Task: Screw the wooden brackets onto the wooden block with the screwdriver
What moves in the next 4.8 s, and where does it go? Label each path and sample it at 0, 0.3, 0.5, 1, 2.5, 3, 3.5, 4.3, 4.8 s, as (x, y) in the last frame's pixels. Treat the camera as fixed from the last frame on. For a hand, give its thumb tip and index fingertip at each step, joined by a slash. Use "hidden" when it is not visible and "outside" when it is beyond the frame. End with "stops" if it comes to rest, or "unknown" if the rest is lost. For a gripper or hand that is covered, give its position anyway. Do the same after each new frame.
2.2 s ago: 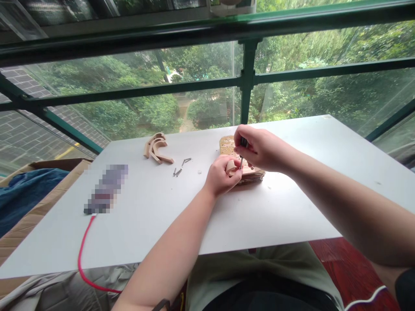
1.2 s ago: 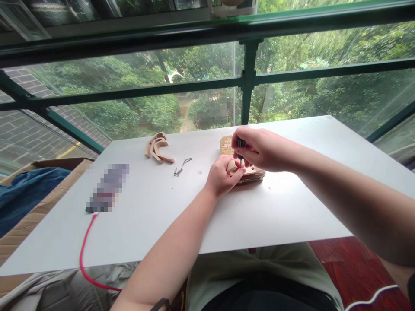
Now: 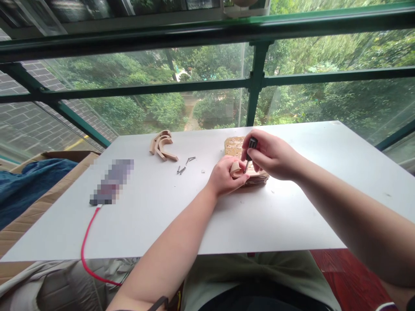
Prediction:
right hand: (250, 155)/(247, 151) (243, 159)/(250, 157) (244, 157)/(249, 154) (252, 158)/(244, 146) (259, 157)/(255, 150) (251, 156)/(256, 151) (261, 151)/(256, 145) (247, 160)/(257, 154) (250, 156)/(255, 141)

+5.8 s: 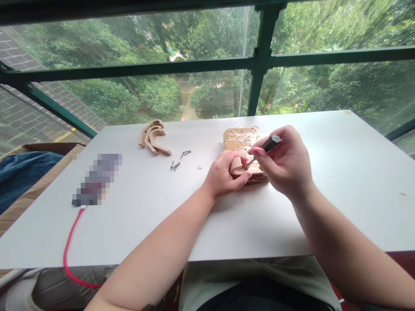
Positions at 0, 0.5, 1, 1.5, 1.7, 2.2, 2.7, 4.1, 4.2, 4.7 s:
right hand: (253, 153)/(266, 148) (262, 149)/(257, 147) (256, 153)/(259, 149) (261, 151)/(253, 145) (271, 150)/(251, 149) (256, 156)/(258, 153) (272, 149)/(262, 138) (259, 151)/(263, 147) (255, 153)/(265, 151) (268, 152)/(263, 138)

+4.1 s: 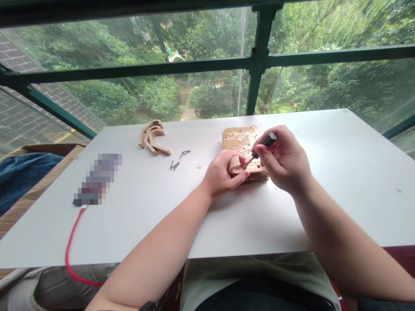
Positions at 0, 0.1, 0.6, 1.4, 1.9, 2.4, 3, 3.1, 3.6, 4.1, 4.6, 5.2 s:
right hand: (256, 149)/(260, 145) (253, 151)/(262, 149) (265, 150)/(260, 137) (248, 155)/(263, 150) (257, 149)/(258, 131) (257, 150)/(256, 132) (252, 153)/(263, 139) (255, 151)/(259, 139) (247, 158)/(257, 152) (261, 146)/(257, 131) (248, 155)/(262, 149) (262, 151)/(254, 140)

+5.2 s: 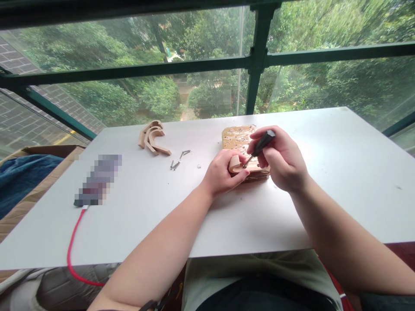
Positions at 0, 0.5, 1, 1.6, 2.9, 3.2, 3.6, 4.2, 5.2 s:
right hand: (262, 150)/(254, 139) (248, 151)/(262, 147) (253, 150)/(255, 133) (260, 146)/(255, 142) (252, 149)/(258, 143) (257, 147)/(258, 144) (259, 148)/(257, 150) (250, 150)/(253, 139) (248, 151)/(257, 152)

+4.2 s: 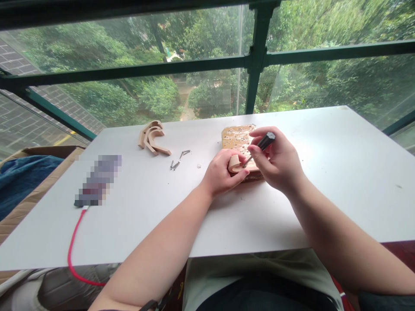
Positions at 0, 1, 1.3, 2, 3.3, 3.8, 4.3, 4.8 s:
right hand: (249, 150)/(253, 139) (247, 150)/(256, 152) (249, 148)/(257, 149) (256, 150)/(255, 137) (247, 150)/(253, 138) (262, 146)/(253, 131) (244, 154)/(254, 148) (247, 152)/(257, 147)

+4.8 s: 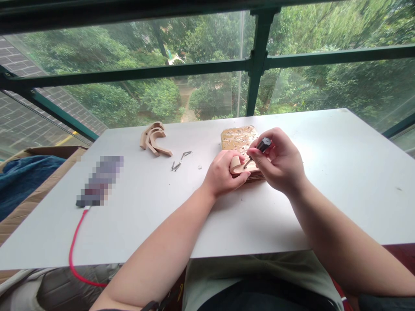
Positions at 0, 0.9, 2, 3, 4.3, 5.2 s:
right hand: (248, 154)/(258, 149) (256, 147)/(256, 143) (256, 149)/(256, 144) (254, 151)/(254, 132) (257, 152)/(255, 140) (251, 153)/(254, 150)

